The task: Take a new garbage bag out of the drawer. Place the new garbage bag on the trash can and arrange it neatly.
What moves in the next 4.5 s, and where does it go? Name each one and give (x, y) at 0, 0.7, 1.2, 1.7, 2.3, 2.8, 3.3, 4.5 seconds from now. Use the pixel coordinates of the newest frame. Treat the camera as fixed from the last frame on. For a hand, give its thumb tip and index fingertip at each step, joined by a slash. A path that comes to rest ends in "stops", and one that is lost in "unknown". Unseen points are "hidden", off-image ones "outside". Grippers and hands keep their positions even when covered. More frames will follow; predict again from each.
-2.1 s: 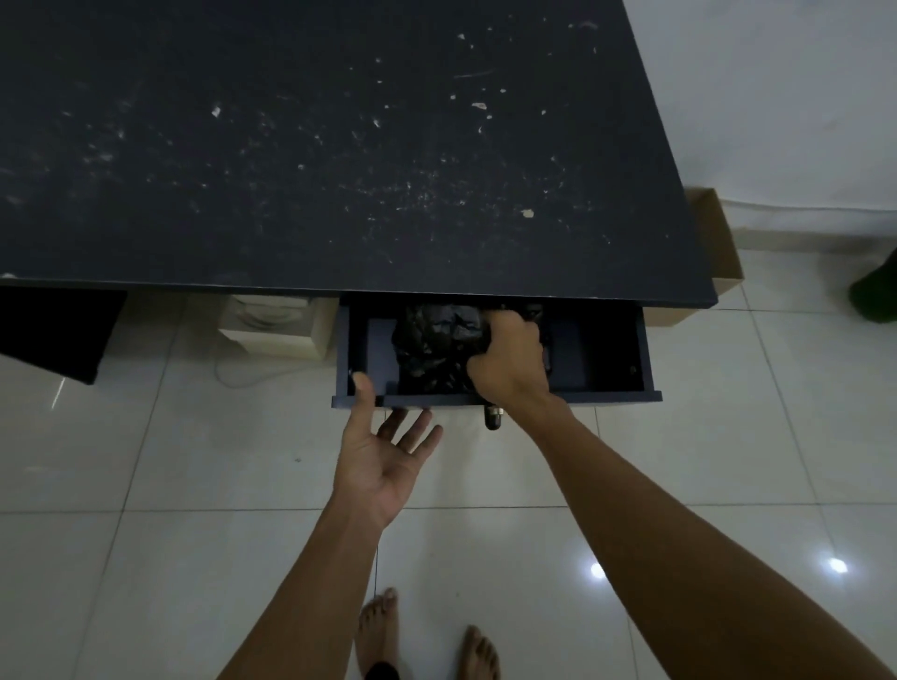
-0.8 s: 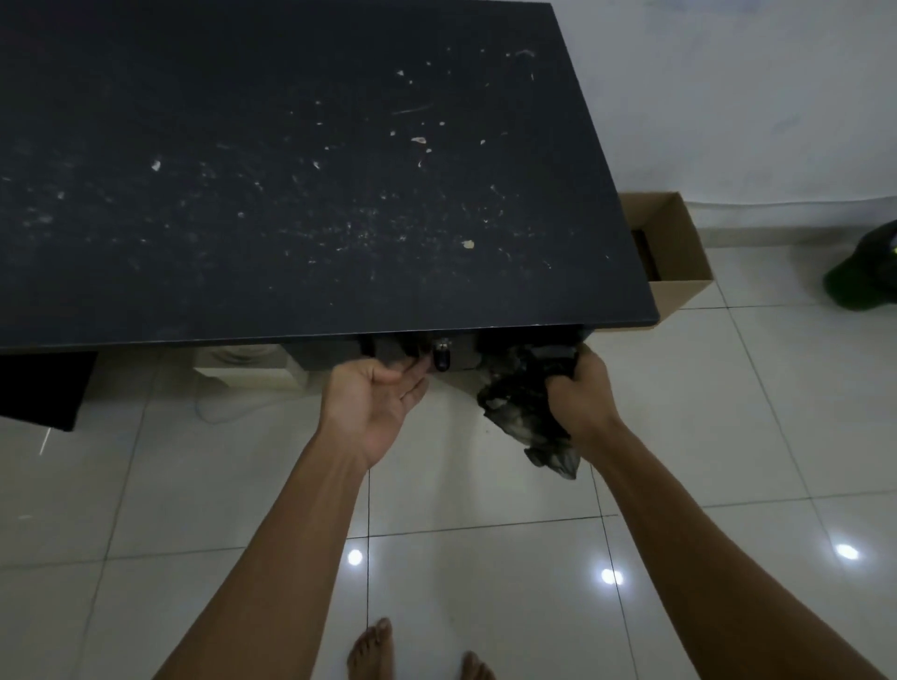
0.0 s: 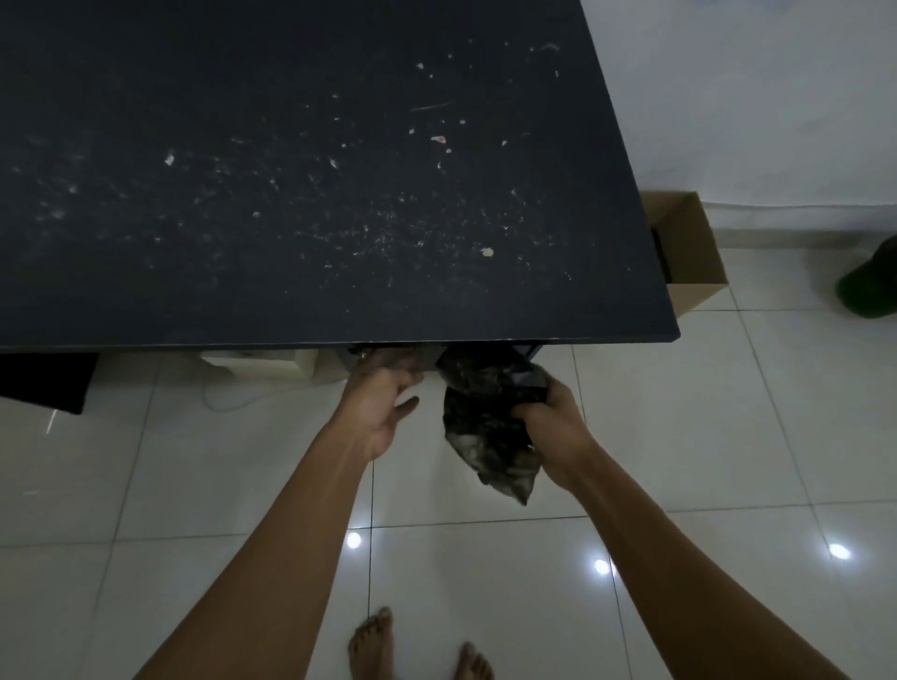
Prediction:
black plastic garbage bag: (492, 416) outside hidden hidden hidden hidden outside outside
left hand: (415, 384)/(413, 343) outside unknown
right hand: (513, 419)/(501, 377) outside unknown

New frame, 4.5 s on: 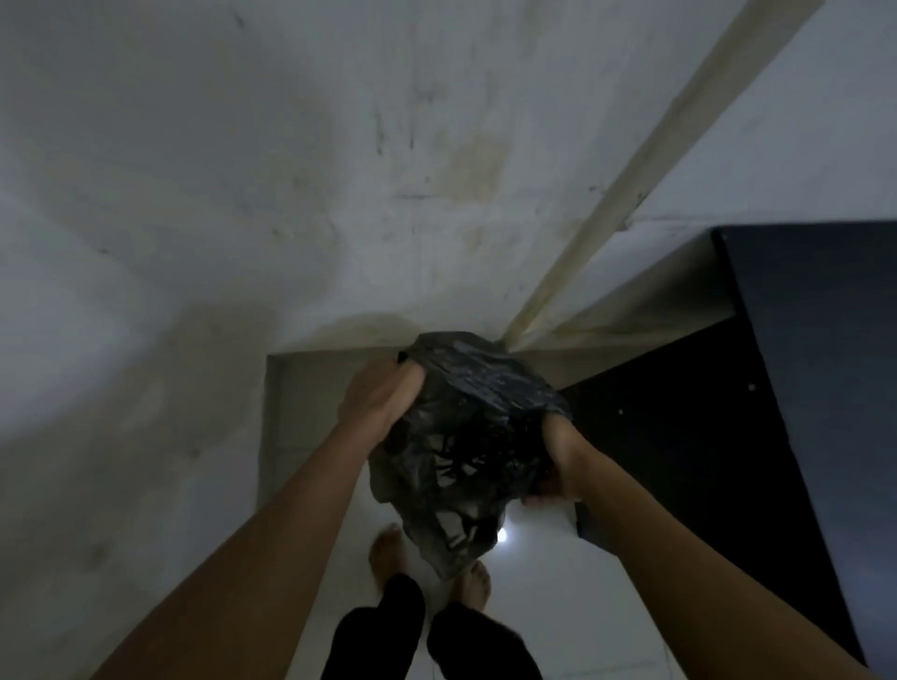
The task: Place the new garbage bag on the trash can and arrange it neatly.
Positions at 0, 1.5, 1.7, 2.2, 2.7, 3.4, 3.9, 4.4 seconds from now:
black plastic garbage bag: (462, 442) (474, 395) (474, 395) (480, 394) (478, 391) (475, 400) (472, 413) (473, 400)
left hand: (431, 341)/(425, 372) (469, 388)/(453, 362) (462, 375)/(451, 350) (452, 380)/(466, 362) (465, 373)/(447, 355) (459, 393)/(444, 372) (436, 427)/(433, 366) (439, 403)/(438, 357)
right hand: (536, 407)/(523, 434) (500, 391)/(508, 372) (511, 400)/(498, 392) (518, 390)/(523, 366) (519, 397)/(518, 372) (513, 412)/(517, 393) (507, 449)/(522, 390) (499, 443)/(516, 389)

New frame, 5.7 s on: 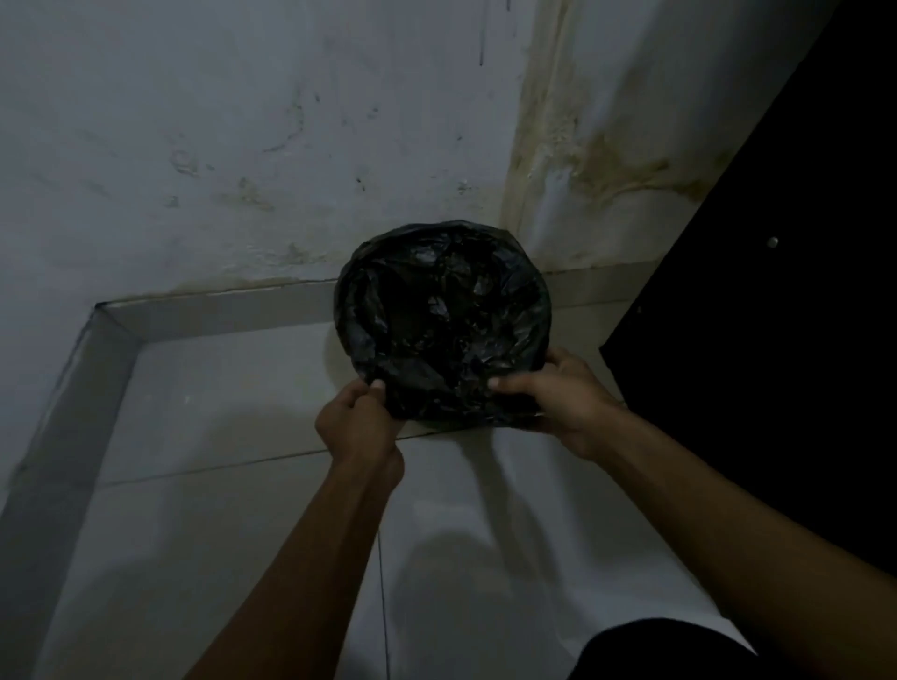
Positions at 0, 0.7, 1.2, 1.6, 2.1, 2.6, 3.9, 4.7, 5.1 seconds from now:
black plastic garbage bag: (443, 322) (424, 325) (437, 327) (439, 325) (457, 327) (443, 327) (452, 323) (452, 338) (441, 326)
green mesh trash can: hidden hidden hidden hidden (433, 410) (432, 412) (447, 408) (444, 428) (449, 421)
left hand: (381, 386)/(383, 378) (449, 395)/(448, 374) (377, 362)/(368, 362) (365, 336)/(386, 332) (366, 347)/(385, 348) (393, 341)/(407, 349) (363, 354)/(382, 352) (356, 344)/(357, 341) (402, 373)/(417, 387)
right hand: (486, 384)/(507, 361) (540, 337)/(562, 303) (435, 397)/(439, 378) (451, 401)/(444, 377) (467, 413)/(450, 383) (458, 399)/(458, 326) (530, 359)/(518, 352) (537, 373)/(521, 363) (512, 361)/(493, 351)

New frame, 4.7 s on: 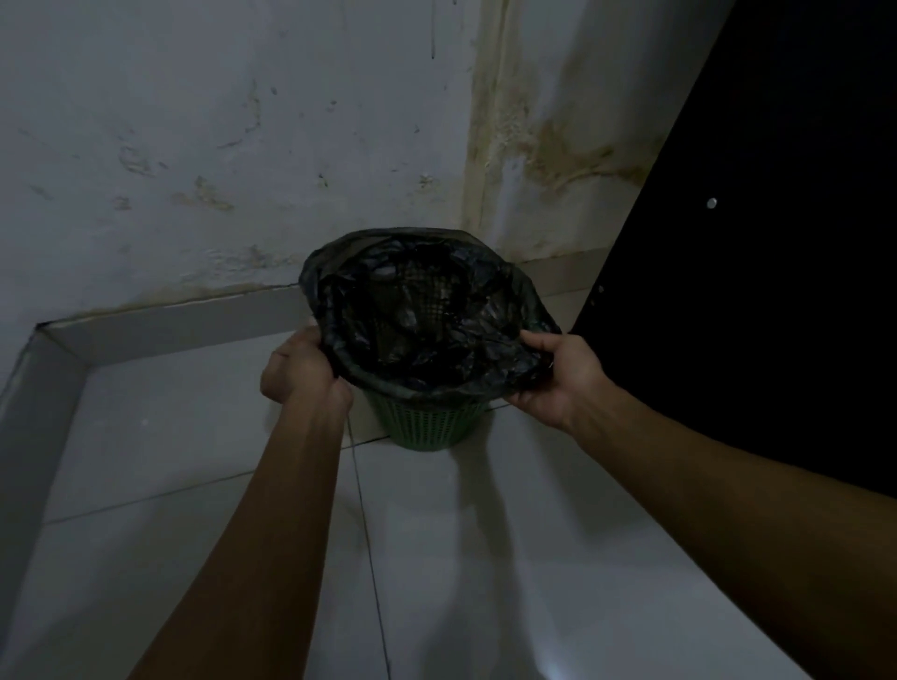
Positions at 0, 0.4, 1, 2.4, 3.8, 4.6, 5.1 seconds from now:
black plastic garbage bag: (428, 317) (416, 303) stops
green mesh trash can: (428, 401) (433, 390) (415, 393) (412, 399) (413, 392) stops
left hand: (330, 331)/(331, 328) (381, 350)/(396, 366) (338, 360)/(359, 358) (317, 352)/(340, 350) (363, 349)/(364, 347) (348, 341)/(351, 338) (335, 346)/(341, 344)
right hand: (513, 344)/(497, 337) (489, 333)/(468, 327) (508, 336)/(477, 345) (482, 334)/(483, 342) (487, 312)/(467, 352) (486, 324)/(469, 345) (470, 339)/(465, 348)

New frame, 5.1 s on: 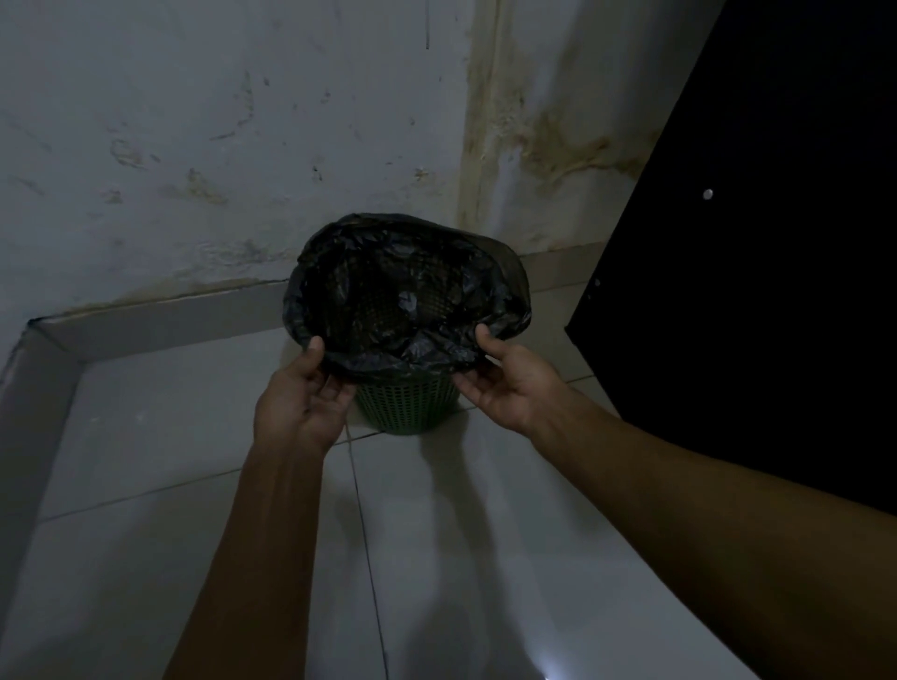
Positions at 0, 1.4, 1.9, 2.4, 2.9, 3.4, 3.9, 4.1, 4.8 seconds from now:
black plastic garbage bag: (406, 297) (389, 297) (386, 301) (393, 302) (395, 306) (401, 301) (391, 298) (402, 300) (402, 306)
left hand: (331, 340)/(337, 337) (379, 363)/(374, 368) (357, 368)/(350, 364) (350, 370)/(346, 363) (339, 357)/(346, 363) (296, 366)/(325, 379) (397, 366)/(396, 367) (387, 371)/(386, 382) (330, 355)/(334, 355)
right hand: (466, 332)/(462, 341) (417, 372)/(414, 389) (482, 366)/(480, 367) (490, 322)/(478, 332) (447, 336)/(454, 356) (459, 322)/(459, 341) (458, 321)/(452, 345) (482, 308)/(480, 324) (505, 354)/(506, 353)

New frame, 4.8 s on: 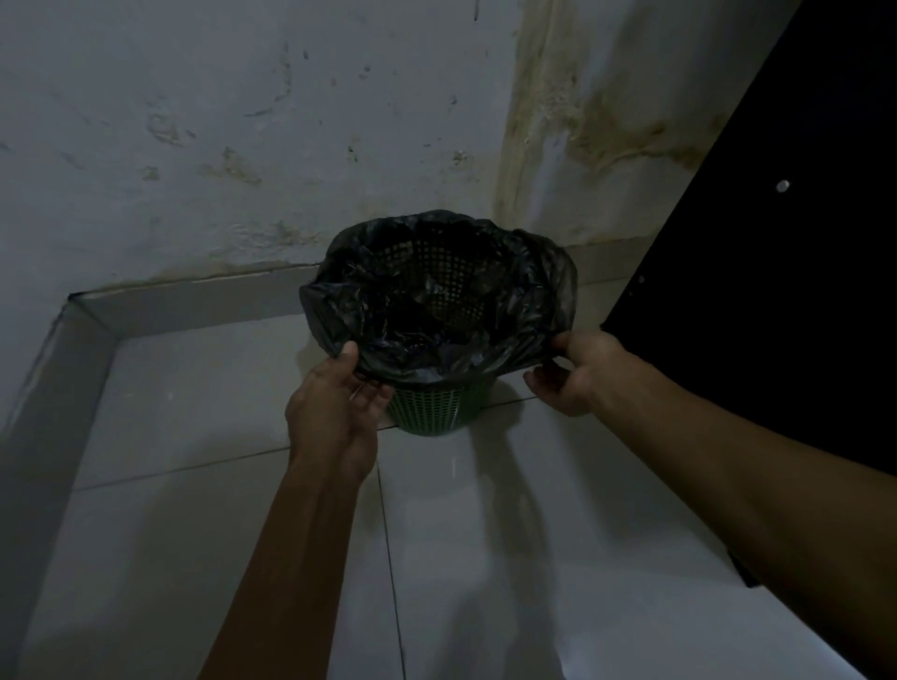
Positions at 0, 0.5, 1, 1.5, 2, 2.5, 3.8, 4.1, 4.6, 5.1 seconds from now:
black plastic garbage bag: (436, 297) (435, 298) (431, 290) (423, 286) (417, 288) (423, 287) (411, 283) (409, 279) (427, 279) (419, 275)
green mesh trash can: (437, 388) (435, 388) (431, 379) (428, 377) (421, 378) (425, 378) (425, 375) (426, 369) (436, 372) (428, 368)
left hand: (360, 345)/(365, 345) (353, 340)/(357, 340) (346, 331)/(360, 358) (376, 346)/(379, 349) (362, 343)/(362, 344) (358, 339)/(356, 344) (388, 342)/(387, 340) (390, 340)/(389, 335) (387, 335)/(392, 336) (418, 335)/(425, 341)
right hand: (541, 352)/(543, 352) (545, 305)/(526, 323) (489, 327)/(489, 323) (498, 326)/(487, 338) (520, 346)/(516, 345) (492, 307)/(493, 318) (503, 352)/(500, 350) (507, 310)/(501, 313) (478, 323)/(482, 320) (442, 333)/(443, 339)

